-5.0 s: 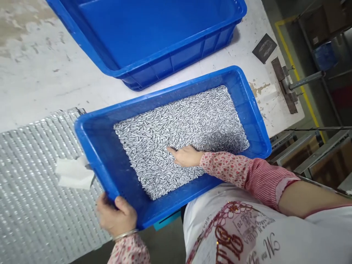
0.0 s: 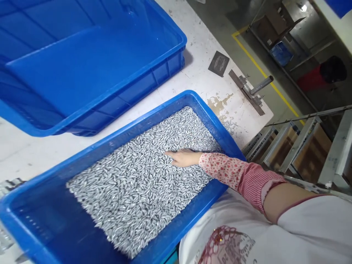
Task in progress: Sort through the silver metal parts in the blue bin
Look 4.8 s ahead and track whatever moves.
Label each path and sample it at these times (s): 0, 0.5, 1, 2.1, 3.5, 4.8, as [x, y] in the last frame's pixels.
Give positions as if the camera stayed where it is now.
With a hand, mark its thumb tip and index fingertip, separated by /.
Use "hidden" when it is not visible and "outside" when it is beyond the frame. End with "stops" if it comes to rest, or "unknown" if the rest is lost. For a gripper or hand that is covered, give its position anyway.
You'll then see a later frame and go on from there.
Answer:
right hand: [172, 162]/[164, 153] [173, 140]/[170, 128] [161, 140]/[160, 127] [148, 171]/[145, 159] [224, 115]/[227, 114] [189, 196]/[192, 195]

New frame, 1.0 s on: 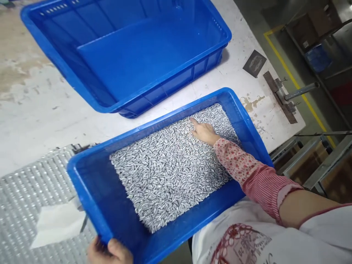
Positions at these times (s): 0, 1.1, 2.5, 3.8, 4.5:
small silver metal part: hidden hidden hidden [204, 184] [255, 124]
left hand: [114, 238]/[95, 235] [116, 240]/[100, 234] [164, 211]/[161, 198] [160, 225]/[158, 218] [193, 203]/[192, 193]
right hand: [191, 131]/[191, 119] [177, 157]/[174, 146] [256, 117]/[259, 116] [209, 189]/[211, 189] [254, 128]/[254, 127]

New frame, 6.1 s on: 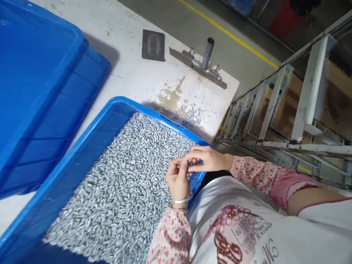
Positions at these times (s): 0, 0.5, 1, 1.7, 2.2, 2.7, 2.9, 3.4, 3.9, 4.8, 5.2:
small silver metal part: [182, 161] [190, 126] hidden hidden hidden hidden hidden hidden hidden hidden hidden
small silver metal part: hidden hidden hidden hidden hidden hidden hidden hidden [143, 157] [144, 196] [144, 201]
left hand: [185, 161]/[184, 162] [155, 171]/[143, 169] [151, 160]/[133, 163] [187, 173]/[192, 162] [130, 168]/[108, 172] [156, 138]/[145, 131] [149, 135]/[147, 128] [120, 139]/[124, 134] [144, 159]/[143, 158] [145, 200]/[144, 198] [147, 203]/[145, 201]
right hand: [189, 166]/[186, 161] [191, 131]/[188, 129] [182, 136]/[178, 123] [183, 139]/[174, 122] [182, 140]/[174, 122] [181, 140]/[172, 122] [181, 140]/[172, 122] [182, 140]/[174, 123] [178, 139]/[174, 126] [145, 198]/[145, 196] [147, 202]/[146, 205]

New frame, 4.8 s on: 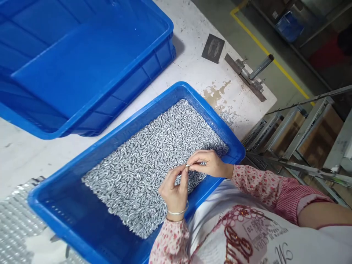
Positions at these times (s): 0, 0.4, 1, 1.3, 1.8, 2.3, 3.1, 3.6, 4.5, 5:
small silver metal part: [187, 166] [185, 171] [187, 169] [189, 167] [190, 173] [191, 177] hidden hidden hidden hidden
left hand: [186, 171]/[186, 168] [186, 174]/[186, 171] [183, 177]/[186, 180] [212, 192]/[214, 194] [190, 177]/[190, 177] [190, 179]/[192, 182] [181, 183]/[179, 178] [140, 152]/[122, 152] [195, 166]/[196, 155] [116, 168]/[95, 175]
right hand: [190, 168]/[188, 167] [190, 172]/[187, 175] [188, 173]/[187, 170] [192, 170]/[191, 168] [193, 174]/[192, 178] [193, 177]/[192, 178] [211, 119]/[212, 107] stops

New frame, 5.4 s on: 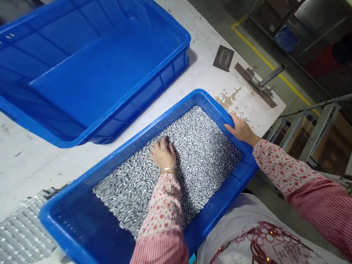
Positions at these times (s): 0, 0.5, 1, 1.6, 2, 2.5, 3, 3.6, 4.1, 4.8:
small silver metal part: hidden [168, 144] [203, 171] [205, 175] [208, 177] [208, 181] [209, 181] [210, 179] [217, 174] [215, 176]
left hand: [170, 143]/[164, 137] [170, 144]/[168, 144] [202, 173]/[201, 168] [204, 179]/[202, 177] [207, 182]/[205, 179] [208, 184]/[206, 182] [210, 183]/[208, 183] [211, 182]/[209, 181] [206, 180]/[210, 191] [215, 179]/[213, 179]
right hand: [226, 124]/[228, 114] [226, 124]/[226, 115] [206, 170]/[205, 175] [210, 176]/[211, 179] [213, 177]/[210, 179] [214, 180]/[211, 183] [215, 180]/[213, 184] [215, 179]/[212, 181] [219, 174]/[216, 174] [219, 176]/[217, 178]

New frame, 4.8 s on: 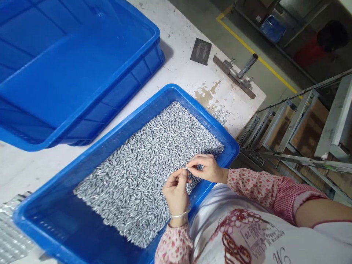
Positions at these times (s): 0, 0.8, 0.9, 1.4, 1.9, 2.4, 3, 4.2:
small silver metal part: [186, 169] [217, 109] hidden hidden hidden hidden hidden hidden
small silver metal part: hidden hidden hidden hidden hidden [166, 128] [178, 148] hidden
left hand: [185, 171]/[186, 172] [166, 136]/[166, 133] [165, 129]/[165, 125] [164, 122]/[164, 121] [165, 125]/[162, 125] [166, 128]/[164, 130] [174, 151]/[176, 148] [163, 121]/[163, 120]
right hand: [189, 168]/[187, 170] [217, 112]/[215, 108] [216, 112]/[214, 109] [213, 118]/[210, 119] [213, 118]/[210, 119] [213, 118]/[210, 116] [179, 147]/[180, 148] [205, 116]/[204, 115]

